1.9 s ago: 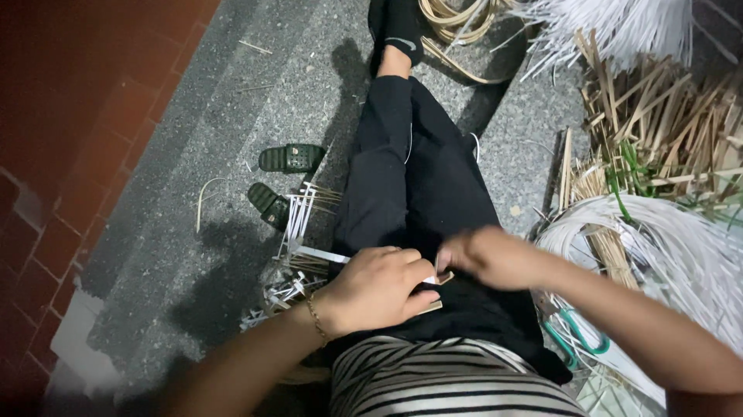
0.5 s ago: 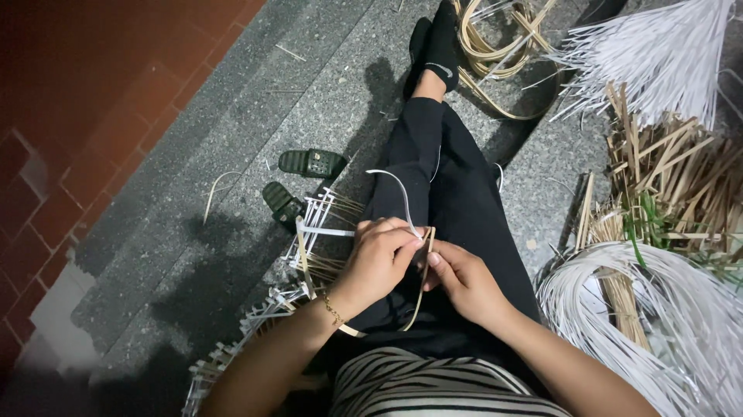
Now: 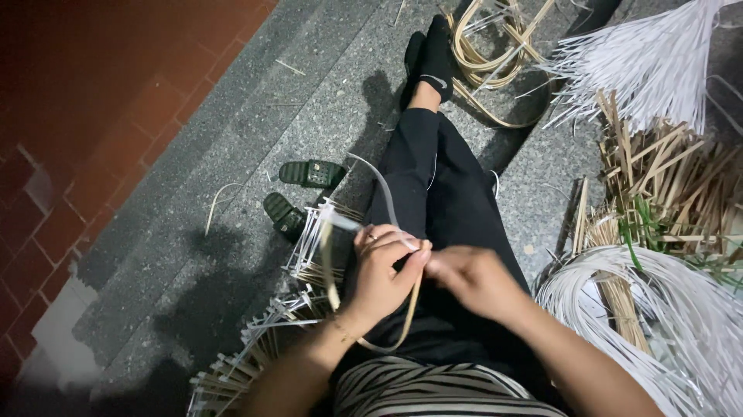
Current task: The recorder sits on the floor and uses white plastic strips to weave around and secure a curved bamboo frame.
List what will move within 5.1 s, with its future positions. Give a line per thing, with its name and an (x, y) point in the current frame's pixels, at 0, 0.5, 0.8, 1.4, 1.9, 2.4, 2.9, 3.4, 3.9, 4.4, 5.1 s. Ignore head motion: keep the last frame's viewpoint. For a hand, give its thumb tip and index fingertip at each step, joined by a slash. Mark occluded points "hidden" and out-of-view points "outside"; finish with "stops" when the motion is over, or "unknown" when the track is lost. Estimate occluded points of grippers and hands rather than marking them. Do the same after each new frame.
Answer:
curved bamboo frame: (369, 345) (323, 322) (313, 285) (316, 287) (309, 286) (309, 282) (303, 282) (304, 290) stops
white plastic tie strip: (383, 203) (414, 257) (437, 273) (427, 315) (443, 299) (439, 308) (435, 311) (440, 311) (433, 317) stops
left hand: (422, 250)/(417, 246) (419, 267)/(420, 280) (442, 269)/(434, 268) (428, 268)/(431, 260) (443, 276)/(449, 275) (440, 265)/(448, 259) (452, 286)/(445, 276) (443, 277)/(440, 269) (444, 290)/(438, 283) (440, 290)/(437, 285) (442, 284)/(437, 277)
right hand: (432, 264)/(426, 258) (431, 281)/(424, 291) (441, 243)/(443, 250) (438, 317)/(423, 292) (455, 256)/(446, 283) (472, 309)/(469, 306) (453, 265)/(448, 291) (456, 278)/(468, 284) (461, 310)/(450, 302) (453, 275)/(446, 282) (460, 287)/(455, 273)

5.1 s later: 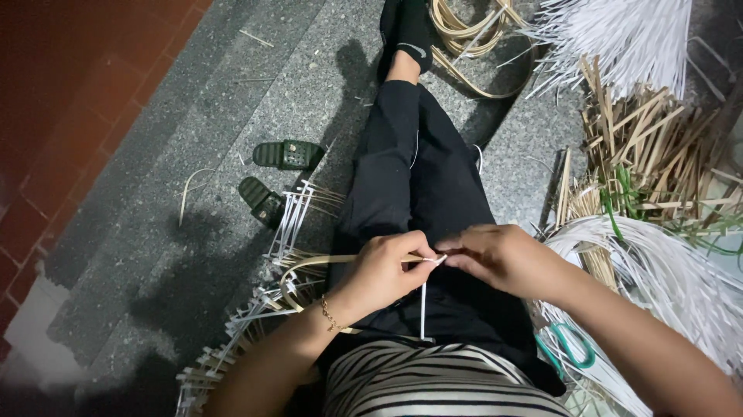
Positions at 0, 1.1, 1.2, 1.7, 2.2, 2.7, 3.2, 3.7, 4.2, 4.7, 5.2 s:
curved bamboo frame: (288, 278) (321, 327) (321, 339) (320, 348) (375, 323) (412, 317) (339, 243) hidden hidden hidden hidden
white plastic tie strip: (424, 297) (419, 258) (418, 266) (393, 243) (404, 209) (400, 181) (234, 184) hidden hidden hidden hidden
bunch of tied bamboo frames: (300, 222) (300, 222) (300, 222) (300, 222) (300, 222) (300, 222) (300, 222) (316, 211) (336, 214) (311, 215) (344, 173)
left hand: (434, 265)/(428, 258) (400, 223)/(408, 212) (395, 222)/(402, 211) (386, 233)/(394, 226) (327, 179)/(344, 165) (330, 188)/(343, 175) (208, 227)/(204, 216) (355, 244)/(344, 229) (423, 233)/(420, 217) (323, 228)/(323, 215) (304, 203)/(305, 198)
right hand: (452, 267)/(446, 254) (405, 246)/(409, 233) (398, 245)/(405, 229) (401, 268)/(401, 254) (482, 232)/(458, 211) (472, 219)/(451, 244) (472, 229)/(467, 216) (515, 238)/(510, 237) (670, 299)/(664, 295) (597, 221)/(599, 220) (598, 208)/(606, 213)

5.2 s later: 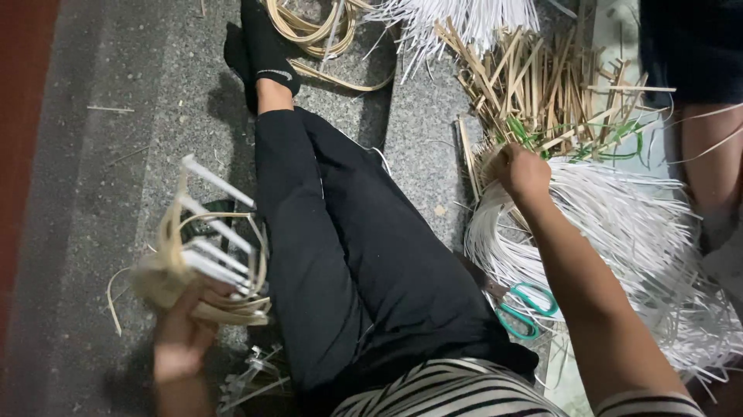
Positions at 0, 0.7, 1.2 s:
bunch of tied bamboo frames: (203, 264) (146, 320) (80, 397)
thin white plastic strip: hidden (365, 189) (314, 226)
left hand: (201, 284)/(203, 273) (264, 281)/(267, 254) (247, 277)/(252, 262)
right hand: (498, 157)/(506, 158) (396, 204)/(395, 194) (368, 227)/(363, 222)

